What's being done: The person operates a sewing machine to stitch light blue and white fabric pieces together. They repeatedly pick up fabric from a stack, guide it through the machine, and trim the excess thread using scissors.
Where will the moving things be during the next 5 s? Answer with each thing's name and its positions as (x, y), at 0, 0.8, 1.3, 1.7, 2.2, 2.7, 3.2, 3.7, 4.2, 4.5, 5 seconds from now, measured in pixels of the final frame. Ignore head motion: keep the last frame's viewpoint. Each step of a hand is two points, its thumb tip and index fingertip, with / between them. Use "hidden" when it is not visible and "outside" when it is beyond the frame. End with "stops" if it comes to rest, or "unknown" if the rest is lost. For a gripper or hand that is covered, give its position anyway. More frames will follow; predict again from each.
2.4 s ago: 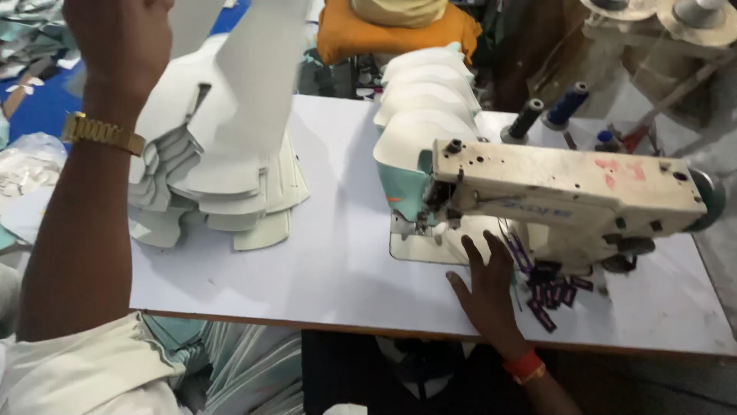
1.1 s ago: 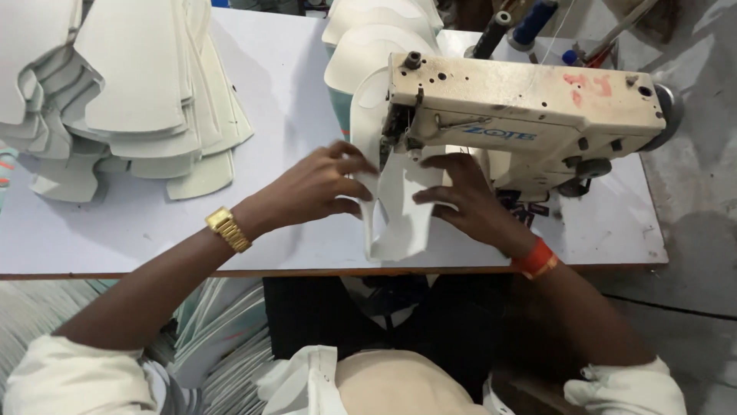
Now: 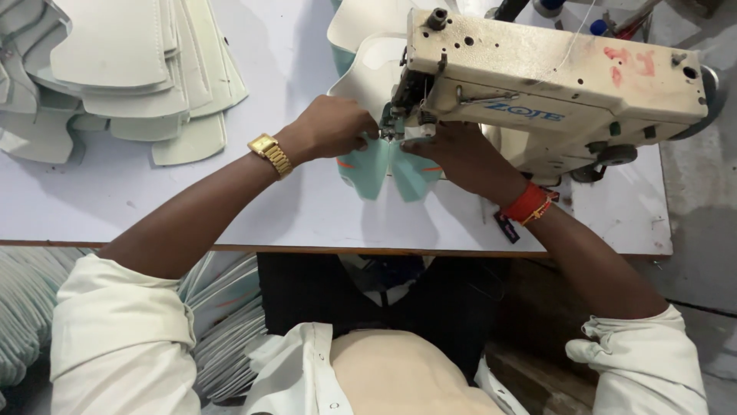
white and light blue fabric piece: (378, 115) (374, 100) (378, 89) (378, 77) (374, 73) (381, 72) (383, 64) stops
white and light blue fabric piece: (109, 35) (109, 35) (109, 35) (109, 35) (109, 35) (109, 35) (109, 35) outside outside outside outside
left hand: (361, 144)/(373, 139) (358, 126)/(370, 122) (357, 118)/(370, 114) (356, 149)/(379, 92) (358, 138)/(374, 82) (361, 134)/(377, 78) outside outside outside outside outside
right hand: (440, 154)/(406, 146) (429, 141)/(421, 122) (427, 144)/(431, 126) (408, 154)/(423, 125) (403, 146)/(417, 119) (418, 143)/(422, 128) (404, 203)/(421, 158) (410, 212)/(426, 171) (419, 202)/(437, 162) (421, 182)/(455, 138) (451, 131)/(457, 123)

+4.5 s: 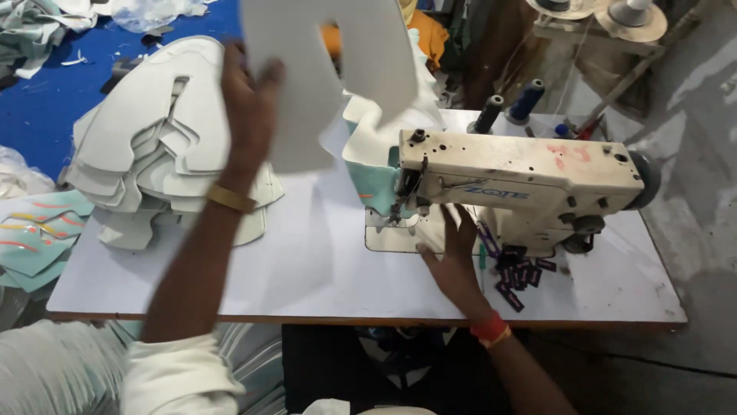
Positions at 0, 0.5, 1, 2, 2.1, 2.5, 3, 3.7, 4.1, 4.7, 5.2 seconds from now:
white and light blue fabric piece: (317, 58) (366, 97) (380, 168) (385, 204) (382, 208) (377, 199) (375, 198) (373, 194) (373, 192) (377, 183) (373, 181)
left hand: (282, 61)/(262, 45) (330, 110)/(325, 94) (351, 163)/(339, 136) (386, 269)/(392, 258) (382, 254)/(381, 241) (369, 230)/(376, 222) (371, 227)/(377, 221) (370, 217)/(376, 210) (369, 212)/(378, 205) (370, 206)/(376, 197) (370, 234)/(383, 190)
right hand: (420, 247)/(443, 209) (445, 208)/(449, 201) (458, 217)/(458, 203) (418, 256)/(408, 240) (418, 248)/(407, 225) (434, 230)/(404, 223) (414, 230)/(401, 224) (401, 219)/(398, 209) (409, 218)/(394, 207) (424, 221)/(432, 209) (409, 235)/(418, 206)

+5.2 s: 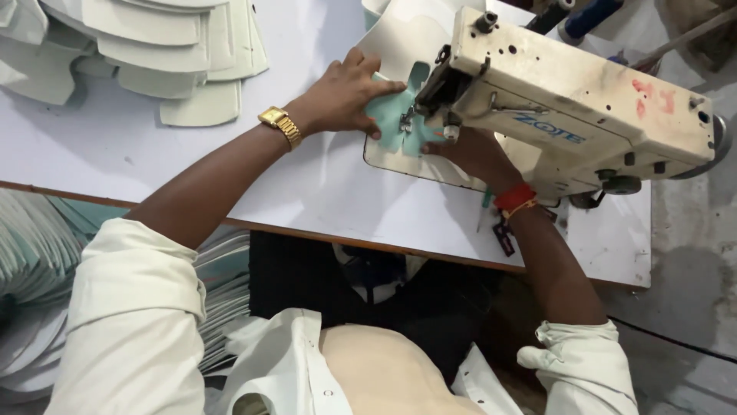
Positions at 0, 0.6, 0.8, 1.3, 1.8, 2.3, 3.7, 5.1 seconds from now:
white and light blue fabric piece: (405, 71) (402, 66) (403, 63) (399, 39) (454, 24) stops
white and light blue fabric piece: outside outside outside outside outside hidden (424, 148) (427, 101)
left hand: (374, 143)/(402, 89) (376, 127)/(402, 71) (378, 119)/(404, 67) (359, 71)/(386, 19) outside unknown
right hand: (421, 153)/(436, 119) (424, 141)/(436, 129) (427, 139)/(439, 116) (424, 158)/(447, 120) (424, 207)/(448, 165) (435, 197)/(461, 157) (476, 211)/(464, 186) (465, 143)/(431, 130)

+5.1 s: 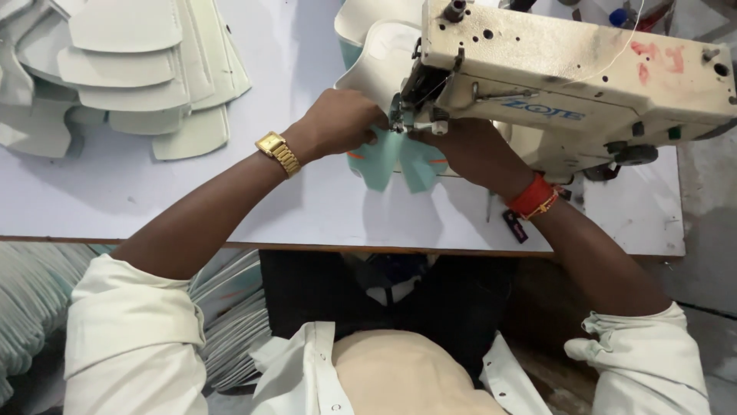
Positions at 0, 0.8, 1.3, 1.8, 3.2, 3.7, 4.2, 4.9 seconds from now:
white and light blue fabric piece: (386, 106) (380, 93) (385, 92) (384, 84) (361, 25) stops
white and light blue fabric piece: (121, 21) (121, 21) (121, 21) (121, 21) (121, 21) outside outside (406, 107)
left hand: (371, 135)/(384, 129) (363, 120)/(380, 115) (364, 118)/(379, 112) (364, 154)/(386, 97) outside outside unknown
right hand: (446, 139)/(408, 129) (434, 128)/(434, 123) (437, 139)/(440, 123) (412, 154)/(427, 120) (403, 205)/(421, 157) (429, 207)/(456, 162) (436, 188)/(460, 145) (488, 167)/(496, 130)

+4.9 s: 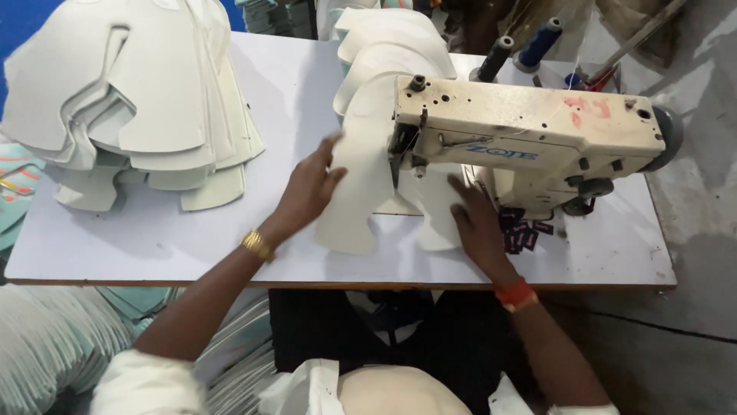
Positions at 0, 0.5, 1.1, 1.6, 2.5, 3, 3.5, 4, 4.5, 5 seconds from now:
white and light blue fabric piece: (374, 161) (373, 170) (369, 168) (367, 163) (362, 153) (365, 144) (364, 135) (363, 132) (361, 131) (368, 136)
left hand: (343, 176)/(340, 139) (368, 234)/(372, 219) (358, 195)/(368, 190) (361, 191)/(369, 187) (355, 171)/(362, 173) (357, 170)/(361, 168) (352, 198)/(369, 152) (357, 187)/(368, 140) (356, 179)/(369, 138) (248, 61)/(237, 47)
right hand: (454, 207)/(455, 176) (418, 229)/(409, 216) (415, 197)/(398, 191) (418, 195)/(395, 190) (418, 185)/(396, 175) (424, 183)/(421, 174) (396, 201)/(416, 180) (393, 190)/(406, 170) (398, 189)/(410, 169) (405, 232)/(419, 194)

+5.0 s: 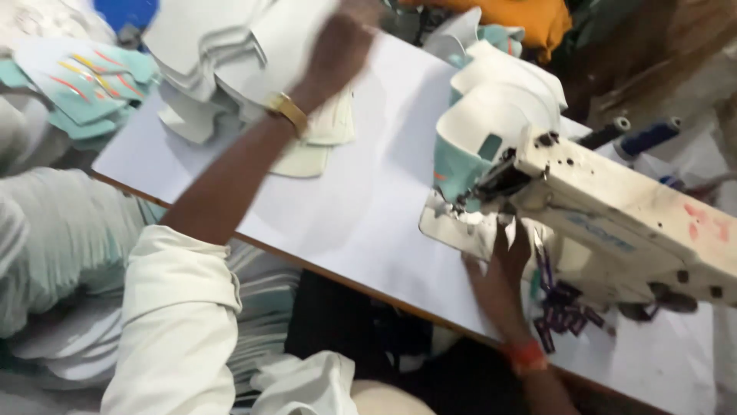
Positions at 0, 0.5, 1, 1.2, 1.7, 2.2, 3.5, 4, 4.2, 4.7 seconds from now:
white and light blue fabric piece: (248, 29) (280, 30) (418, 13) (501, 89) (473, 140) (478, 209) (455, 177) (458, 171) stops
left hand: (378, 39)/(374, 22) outside outside (459, 56)/(452, 30) (458, 129)/(461, 93) (434, 226)/(451, 214) (436, 200)/(445, 198) (437, 192)/(447, 190) (436, 188)/(446, 188) (433, 183)/(446, 184)
right hand: (468, 254)/(497, 223) (467, 271)/(495, 236) (481, 255)/(519, 223) (507, 222)/(549, 203) (517, 210)/(531, 198) (522, 266)/(514, 245) (506, 229)/(476, 210) (508, 213)/(477, 200) (497, 209)/(480, 196) (496, 207)/(494, 199)

